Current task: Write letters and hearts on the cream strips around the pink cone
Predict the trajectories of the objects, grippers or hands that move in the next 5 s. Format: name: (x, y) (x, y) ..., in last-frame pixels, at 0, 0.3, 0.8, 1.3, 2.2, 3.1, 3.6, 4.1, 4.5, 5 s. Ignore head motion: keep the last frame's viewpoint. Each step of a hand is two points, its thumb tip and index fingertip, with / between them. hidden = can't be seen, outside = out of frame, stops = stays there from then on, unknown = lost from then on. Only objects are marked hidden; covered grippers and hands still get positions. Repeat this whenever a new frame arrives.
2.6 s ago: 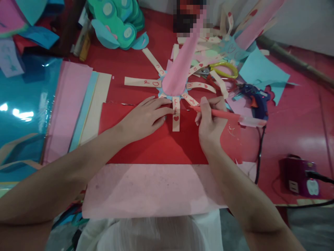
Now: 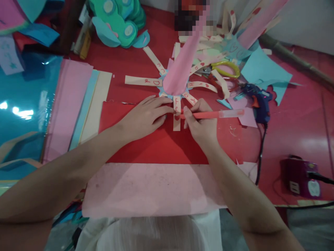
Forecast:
red marker pen: (210, 115) (224, 110) (225, 113) (211, 117) (191, 115) (195, 118) (200, 116) (208, 119) (206, 125) (201, 111)
pink paper cone with cream strips: (181, 68) (181, 68) (181, 68) (181, 68) (184, 70) (180, 67) (191, 74) (201, 67) (211, 76) (183, 70)
left hand: (163, 115)/(174, 114) (163, 115)/(174, 114) (158, 105)/(171, 106) (152, 96)/(156, 86) (160, 101)/(157, 105) (159, 95)/(157, 93) (167, 101)/(169, 94) (168, 109)/(172, 93) (168, 112)/(173, 94) (163, 114)/(173, 107)
right hand: (184, 107)/(192, 118) (196, 100)/(203, 112) (203, 96)/(204, 108) (199, 101)/(199, 102) (185, 114)/(180, 109) (183, 112)/(187, 108) (189, 107)/(193, 105) (197, 109)/(201, 106) (197, 111)/(201, 107) (195, 109)/(198, 99)

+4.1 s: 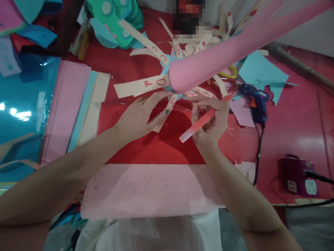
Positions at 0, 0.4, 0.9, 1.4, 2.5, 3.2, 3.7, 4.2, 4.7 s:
red marker pen: (205, 119) (203, 126) (199, 111) stops
pink paper cone with cream strips: (198, 68) (208, 77) (180, 71) stops
left hand: (166, 110)/(171, 94) (166, 113)/(171, 94) (162, 115)/(172, 108) (156, 104)/(168, 104) (157, 109)/(165, 106) (157, 111)/(165, 107) (159, 112)/(167, 107) (157, 109)/(163, 107) (153, 105)/(161, 102)
right hand: (195, 110)/(198, 107) (195, 112)/(199, 107) (193, 109)/(196, 100) (193, 111)/(194, 101) (192, 110)/(193, 102) (192, 110)/(192, 102) (192, 110)/(192, 102) (192, 109)/(193, 102) (193, 105)/(197, 100)

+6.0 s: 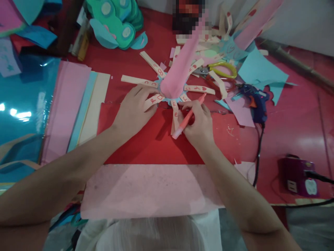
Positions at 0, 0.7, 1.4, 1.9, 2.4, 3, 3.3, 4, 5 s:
red marker pen: (188, 117) (194, 120) (193, 122) (213, 118) (221, 117) (217, 117) (217, 117) (205, 119) (200, 120)
left hand: (152, 104)/(158, 95) (150, 103)/(154, 98) (149, 100)/(159, 96) (165, 116)/(177, 102) (165, 115)/(174, 107) (168, 121)/(173, 106) (168, 121)/(174, 109) (167, 119)/(170, 119) (167, 119)/(169, 123)
right hand: (180, 113)/(181, 112) (186, 107)/(187, 107) (182, 109)/(183, 114) (206, 99)/(203, 99) (216, 99)/(212, 96) (213, 100)/(211, 95) (212, 100)/(209, 96) (194, 101)/(191, 108) (188, 103)/(187, 109)

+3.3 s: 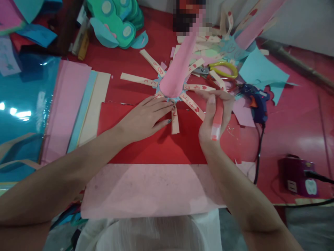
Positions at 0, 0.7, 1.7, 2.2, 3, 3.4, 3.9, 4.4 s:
red marker pen: (218, 117) (206, 119) (201, 119) (201, 119) (215, 118) stops
left hand: (168, 121)/(175, 109) (167, 119)/(170, 118) (168, 119)/(169, 122) (169, 118)/(168, 125) (171, 125)/(174, 116) (171, 123)/(174, 113) (169, 120)/(173, 119) (168, 124)/(173, 115)
right hand: (213, 99)/(210, 95) (195, 101)/(192, 107) (189, 103)/(188, 108) (190, 103)/(189, 109) (209, 99)/(207, 101) (208, 100)/(206, 102) (208, 99)/(205, 101) (207, 99)/(203, 103)

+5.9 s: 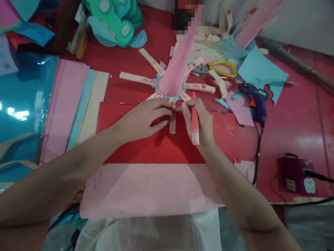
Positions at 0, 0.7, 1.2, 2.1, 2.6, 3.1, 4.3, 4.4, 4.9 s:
red marker pen: (195, 119) (225, 118) (207, 116) (207, 116) (207, 114) (209, 114) (208, 115) stops
left hand: (167, 120)/(173, 117) (166, 118)/(172, 113) (164, 116)/(171, 114) (163, 117)/(172, 115) (161, 115)/(172, 115) stops
right hand: (183, 106)/(182, 111) (219, 94)/(210, 98) (191, 101)/(186, 116) (185, 107)/(195, 120) (185, 106)/(195, 119) (188, 107)/(197, 119) (185, 107)/(194, 120) (185, 107)/(194, 120) (182, 106)/(192, 119)

